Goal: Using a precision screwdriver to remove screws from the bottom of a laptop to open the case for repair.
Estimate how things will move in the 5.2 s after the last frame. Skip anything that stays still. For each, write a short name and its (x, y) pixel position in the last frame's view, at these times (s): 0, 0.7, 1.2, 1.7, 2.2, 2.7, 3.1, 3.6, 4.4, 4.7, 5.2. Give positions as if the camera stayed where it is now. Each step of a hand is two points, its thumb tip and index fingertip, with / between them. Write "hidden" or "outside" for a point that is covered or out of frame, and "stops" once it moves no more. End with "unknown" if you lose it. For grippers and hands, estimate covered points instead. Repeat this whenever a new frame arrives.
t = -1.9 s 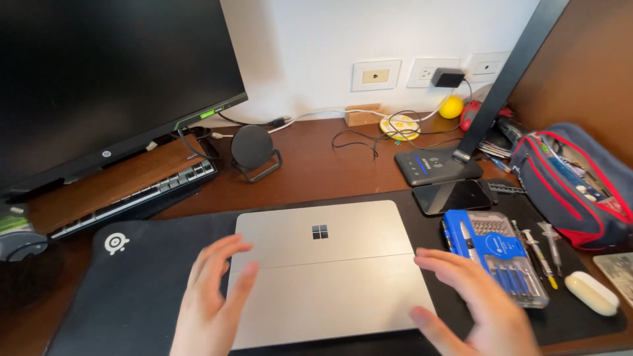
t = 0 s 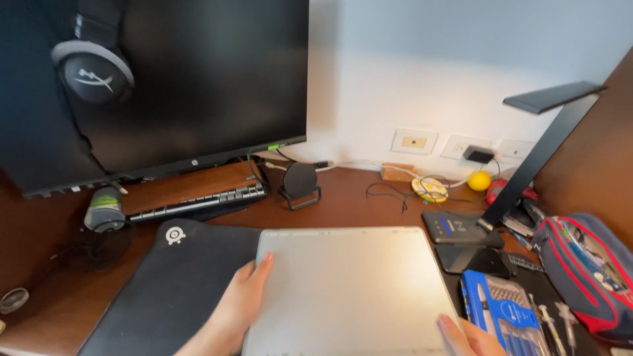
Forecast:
blue and clear screwdriver kit case: (504, 316) (504, 316) (504, 316) (504, 316) (498, 330) (502, 351) outside outside outside outside outside
left hand: (267, 254)/(284, 267) (291, 256)/(260, 296) (292, 256)/(256, 292) (302, 244)/(273, 247) outside outside outside outside outside/(483, 343) outside/(469, 331) outside
right hand: (441, 315)/(426, 327) (426, 330)/outside (411, 324)/outside (409, 291)/(436, 310) (497, 350)/(510, 325) outside outside outside outside outside outside

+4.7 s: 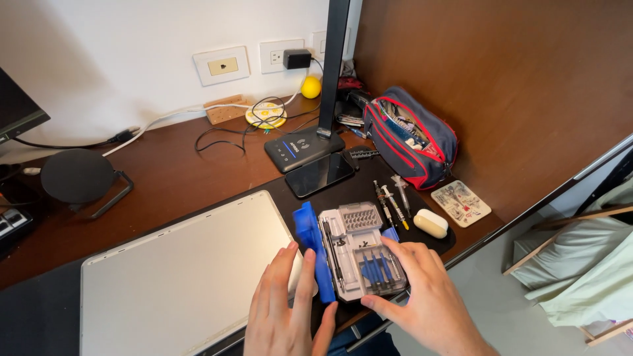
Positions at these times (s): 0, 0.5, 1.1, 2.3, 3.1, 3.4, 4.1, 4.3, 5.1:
small silver screwdriver bit: hidden hidden hidden hidden hidden hidden (375, 202) (380, 182) hidden
left hand: (334, 305)/(312, 251) (323, 307)/(312, 288) (326, 308)/(315, 288) (341, 315)/(335, 295) (339, 309)/(334, 293) (339, 307)/(334, 291) (347, 326)/(327, 294) (350, 325)/(334, 295) (334, 315)/(336, 276)
right hand: (362, 298)/(384, 238) (384, 283)/(396, 248) (419, 255)/(404, 246) (363, 190)/(378, 182) (374, 219)/(377, 225) (382, 215)/(382, 219) (384, 196)/(384, 201) (390, 178)/(385, 183) (459, 234)/(451, 230)

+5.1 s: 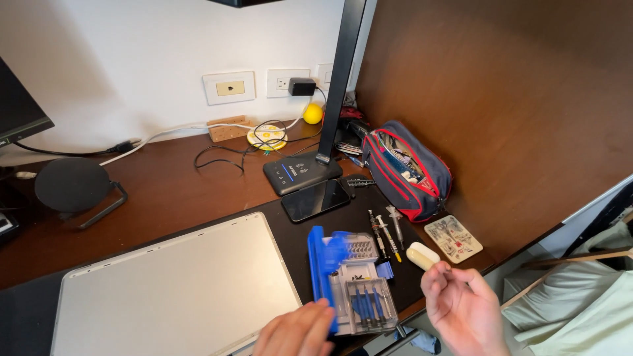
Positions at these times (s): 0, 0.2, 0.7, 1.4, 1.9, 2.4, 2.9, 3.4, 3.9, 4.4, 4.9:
blue and clear screwdriver kit case: (356, 283) (358, 280) (362, 277) (347, 261) (338, 244) stops
black precision screwdriver: (377, 234) (377, 234) (377, 234) (369, 228) (162, 256) (53, 253) (43, 266) (62, 271) (56, 282) (77, 276) (102, 239)
small silver screwdriver bit: hidden hidden hidden hidden hidden hidden (176, 235) (174, 241) (169, 248) (172, 245) (162, 241)
left hand: (324, 350)/(330, 308) (382, 338)/(363, 299) (395, 318)/(383, 269) (386, 298)/(362, 249) (174, 220)/(199, 213) (125, 238)/(141, 221) (140, 254)/(144, 241) (143, 260)/(151, 244) (141, 266)/(160, 260) (150, 264)/(158, 276) (98, 262)/(104, 242)
right hand: (454, 271)/(446, 267) (445, 280)/(446, 286) (402, 282)/(389, 267) (380, 239)/(390, 251) (189, 260)/(198, 258) (193, 205)/(191, 208) (185, 223)/(181, 226) (178, 243)/(174, 240) (173, 251)/(165, 251) (174, 244)/(160, 247) (148, 309)/(150, 322)

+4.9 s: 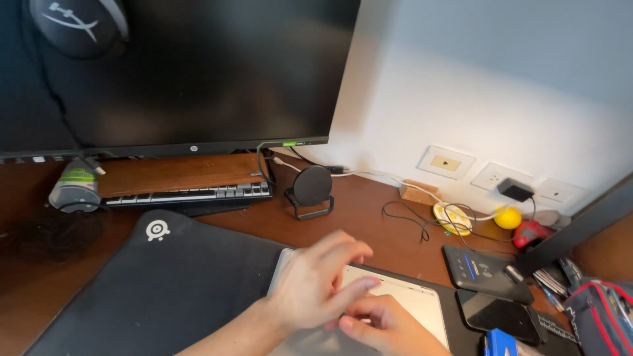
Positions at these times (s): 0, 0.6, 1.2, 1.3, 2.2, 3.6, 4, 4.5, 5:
blue and clear screwdriver kit case: (509, 346) (509, 346) (509, 346) (509, 346) (509, 346) (509, 346) (509, 346) outside outside
black precision screwdriver: (363, 260) (375, 238) (369, 237) (368, 236) (425, 251) (561, 310) outside outside outside
small silver screwdriver bit: (367, 271) (353, 260) (349, 263) (348, 262) (379, 227) (343, 247) hidden hidden hidden
left hand: (373, 279)/(367, 260) (345, 250)/(351, 245) (341, 253)/(347, 249) (341, 253)/(347, 248) (343, 244)/(355, 242) (335, 246)/(327, 259) (337, 253)/(327, 272) (334, 262)/(330, 279) (331, 265)/(325, 281)
right hand: (339, 323)/(328, 332) (356, 245)/(362, 253) (352, 246)/(357, 252) (352, 247)/(357, 251) (411, 243)/(397, 228) (527, 295)/(531, 318) outside outside outside

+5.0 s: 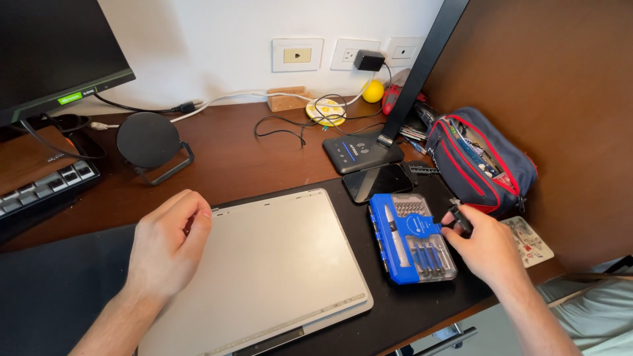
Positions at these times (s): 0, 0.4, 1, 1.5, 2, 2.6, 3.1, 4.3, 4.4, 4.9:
black precision screwdriver: (461, 220) (461, 238) (446, 197) (447, 173) (448, 180) (428, 192) (421, 193) (239, 172) (239, 171) (242, 188)
left hand: (198, 215)/(198, 235) (199, 215)/(203, 236) (201, 214)/(204, 233) (201, 217)/(204, 235) (202, 218)/(205, 236) (203, 218)/(204, 237) (205, 217)/(205, 236) (206, 200)/(208, 191) (210, 200)/(213, 197) (206, 208)/(212, 198)
right hand: (448, 231)/(445, 228) (450, 239)/(441, 240) (423, 206)/(416, 193) (422, 181)/(426, 176) (421, 185)/(434, 189) (409, 195)/(412, 192) (405, 198)/(409, 193) (216, 186)/(218, 195) (213, 185)/(215, 195) (221, 194)/(219, 188)

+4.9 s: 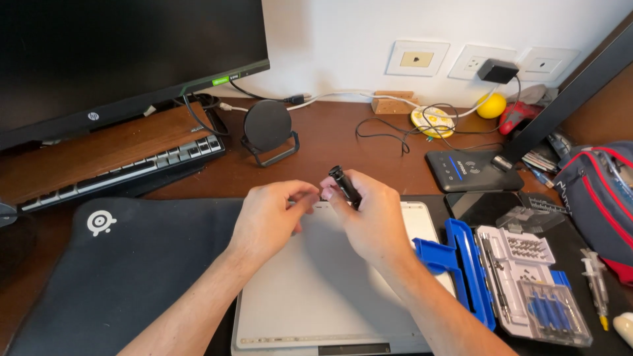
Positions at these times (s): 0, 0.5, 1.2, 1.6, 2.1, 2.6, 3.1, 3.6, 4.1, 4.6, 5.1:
black precision screwdriver: (347, 188) (345, 191) (342, 189) (340, 193) (336, 195) (353, 186) (614, 279) (601, 267) (599, 280) (575, 259) (581, 255)
left hand: (311, 200)/(315, 192) (305, 201)/(311, 190) (304, 203)/(308, 190) (305, 204)/(309, 190) (305, 204)/(309, 190) (304, 201)/(308, 195) (292, 193)/(309, 188) (291, 193)/(305, 187) (291, 193)/(302, 185) (297, 194)/(305, 186) (293, 198)/(305, 185)
right hand: (326, 190)/(325, 183) (331, 201)/(326, 189) (332, 200)/(328, 190) (330, 199)/(328, 193) (334, 201)/(330, 201) (338, 190)/(332, 185) (588, 264)/(581, 259) (565, 263)/(560, 252) (579, 278)/(586, 280) (560, 259)/(560, 258) (551, 250)/(552, 247)

